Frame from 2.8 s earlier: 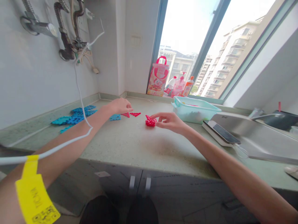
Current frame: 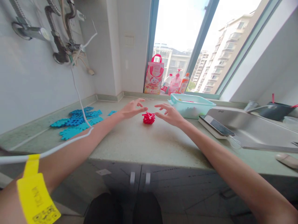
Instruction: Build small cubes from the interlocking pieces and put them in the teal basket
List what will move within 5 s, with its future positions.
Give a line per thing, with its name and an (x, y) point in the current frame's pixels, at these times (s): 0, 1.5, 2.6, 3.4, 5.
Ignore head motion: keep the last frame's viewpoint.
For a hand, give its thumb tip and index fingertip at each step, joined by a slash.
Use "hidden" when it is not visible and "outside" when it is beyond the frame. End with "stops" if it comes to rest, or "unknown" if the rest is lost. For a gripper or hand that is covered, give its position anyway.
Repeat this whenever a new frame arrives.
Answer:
red interlocking piece stack: (149, 119) (155, 109) (191, 96) hidden hidden
left hand: (147, 110)/(145, 102) (138, 107)/(136, 108) (139, 108)/(136, 108) (125, 97)/(123, 99) (65, 134)/(68, 119)
right hand: (155, 114)/(154, 108) (155, 115)/(156, 100) (186, 100)/(194, 92) (167, 110)/(164, 107) (144, 119)/(143, 114)

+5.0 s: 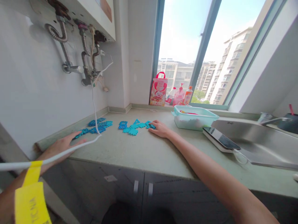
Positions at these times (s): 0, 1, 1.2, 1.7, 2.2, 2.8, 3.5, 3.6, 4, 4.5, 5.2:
teal interlocking piece assembly: hidden hidden hidden hidden (140, 122) (139, 122) (147, 128) (147, 128) (147, 130) stops
teal square tile with pale center: hidden (152, 131) (152, 131) (154, 138) stops
left hand: (83, 140)/(86, 128) (135, 120)/(135, 117) (114, 117)/(113, 116) (130, 122)/(136, 121) (140, 130)/(143, 121) (135, 123)/(136, 122) (144, 128)/(143, 126) (144, 128)/(143, 127) (146, 128)/(146, 128) (142, 127)/(141, 125) (143, 128)/(143, 127)
right hand: (148, 130)/(148, 124) (153, 128)/(151, 125) (152, 129)/(151, 126) (155, 127)/(154, 127) (144, 134)/(142, 131) (150, 130)/(149, 125) (152, 130)/(151, 130) (152, 130)/(150, 131) (150, 132)/(149, 132) (151, 132)/(149, 130) (149, 132)/(147, 131)

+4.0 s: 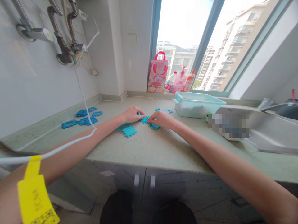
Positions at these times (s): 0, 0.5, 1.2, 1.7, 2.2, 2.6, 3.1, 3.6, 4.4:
left hand: (144, 117)/(144, 117) (140, 116)/(139, 113) (141, 117)/(141, 116) (143, 118)/(142, 117) (142, 118)/(139, 119) (140, 117)/(140, 120) (141, 117)/(141, 120) (141, 117)/(141, 120) (141, 116)/(142, 116)
right hand: (148, 121)/(147, 122) (151, 121)/(148, 119) (148, 122)/(146, 120) (147, 121)/(139, 119) (148, 120)/(145, 120) stops

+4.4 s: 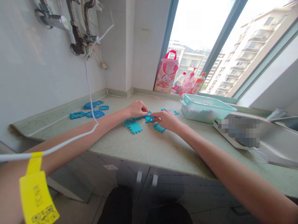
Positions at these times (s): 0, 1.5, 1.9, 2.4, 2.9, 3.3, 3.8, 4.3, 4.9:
teal interlocking piece assembly: (149, 118) (151, 118) (149, 104) (157, 111) (182, 96) (201, 101) stops
teal interlocking piece assembly: hidden hidden hidden hidden (170, 110) (170, 110) (169, 111) (169, 111) (153, 115)
left hand: (147, 114)/(148, 115) (148, 119)/(150, 114) (148, 107)/(149, 107) (151, 111)/(154, 110) (137, 109)/(137, 103) (137, 109)/(136, 102) (135, 110)/(132, 110) (131, 111)/(130, 109) (143, 114)/(144, 112)
right hand: (155, 120)/(150, 117) (156, 118)/(154, 115) (163, 110)/(161, 101) (155, 117)/(155, 104) (181, 100)/(186, 89) (219, 87)/(222, 86) (161, 115)/(158, 114) (177, 111)/(172, 106) (163, 119)/(158, 117)

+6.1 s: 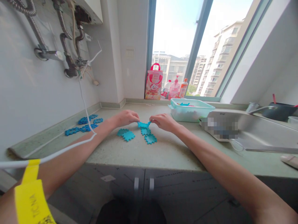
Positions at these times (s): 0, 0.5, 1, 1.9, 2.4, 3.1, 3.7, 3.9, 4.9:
left hand: (136, 121)/(140, 124) (137, 123)/(142, 118) (138, 125)/(138, 122) (142, 127)/(143, 125) (141, 123)/(140, 122) (140, 125)/(138, 124) (139, 126)/(139, 124) (136, 123)/(136, 120) (139, 125)/(138, 124)
right hand: (153, 121)/(149, 123) (151, 123)/(148, 124) (149, 126)/(146, 126) (148, 125)/(144, 123) (149, 122)/(144, 120) (150, 124)/(145, 122) (148, 125)/(144, 123) stops

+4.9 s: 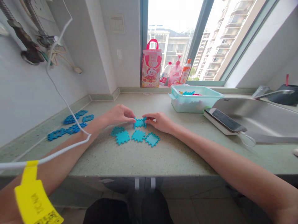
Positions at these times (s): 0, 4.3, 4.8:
teal interlocking piece assembly: (139, 123) (147, 121) (185, 77)
left hand: (136, 122)/(134, 120) (140, 144)/(144, 132) (124, 110)/(124, 101)
right hand: (146, 121)/(141, 119) (153, 119)/(145, 119) (190, 84)/(187, 83)

